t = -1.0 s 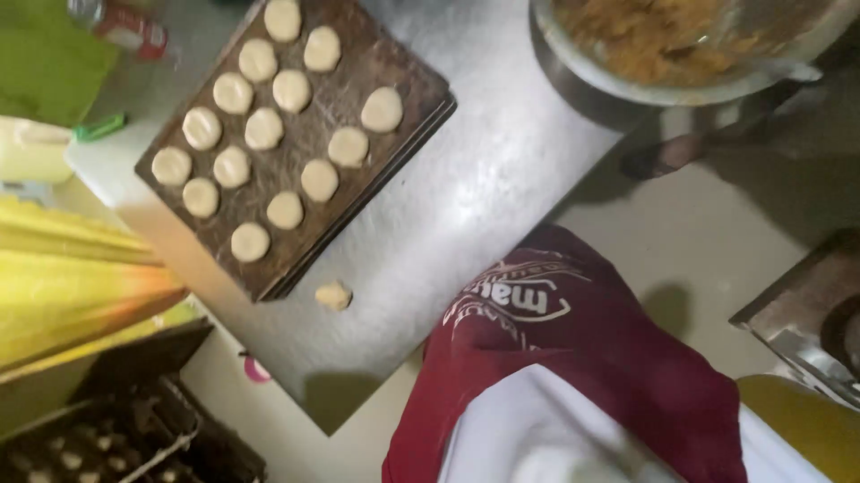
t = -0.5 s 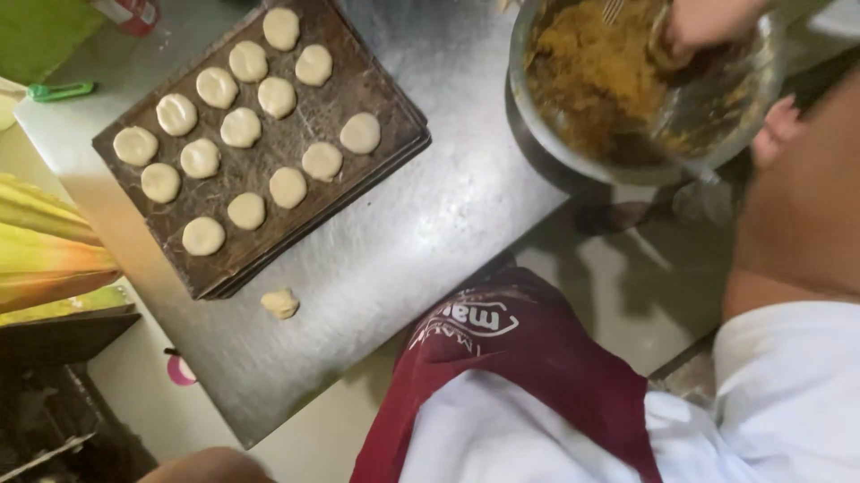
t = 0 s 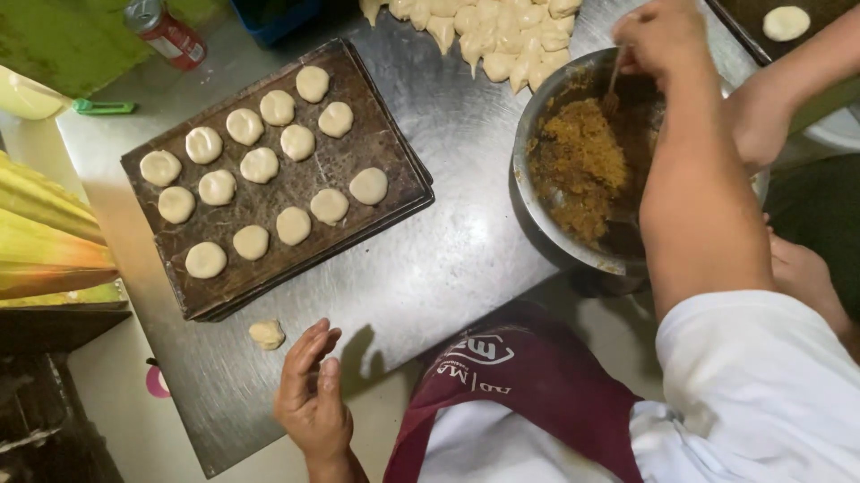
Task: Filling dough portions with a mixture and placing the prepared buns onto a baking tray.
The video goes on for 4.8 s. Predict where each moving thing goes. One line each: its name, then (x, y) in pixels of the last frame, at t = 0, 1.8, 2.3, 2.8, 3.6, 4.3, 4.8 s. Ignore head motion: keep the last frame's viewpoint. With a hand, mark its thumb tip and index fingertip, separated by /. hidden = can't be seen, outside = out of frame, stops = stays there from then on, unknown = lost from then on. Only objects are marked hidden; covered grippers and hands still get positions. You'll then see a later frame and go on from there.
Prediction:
metal fork: (618, 64) hidden (570, 181) (429, 144) (355, 155) (247, 196) (200, 211)
left hand: (331, 360)/(326, 336) (594, 225)/(587, 161) (379, 302)/(341, 278) (145, 366)/(119, 362) (186, 321)/(145, 325) (181, 318)/(144, 326) (177, 313)/(132, 322)

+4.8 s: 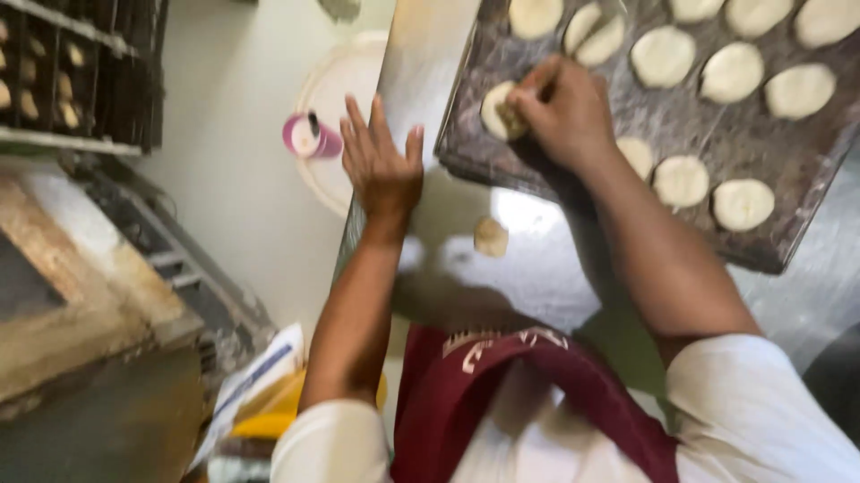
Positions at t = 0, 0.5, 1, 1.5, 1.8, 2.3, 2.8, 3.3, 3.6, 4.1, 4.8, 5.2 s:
metal fork: (564, 56) outside (646, 10) (721, 44) (803, 50) outside outside outside hidden hidden hidden outside
right hand: (516, 94)/(527, 95) outside (624, 9)/(641, 10) (702, 44)/(708, 51) (782, 33)/(782, 52) (824, 70)/(842, 81) outside outside outside outside outside (824, 153)/(853, 133)

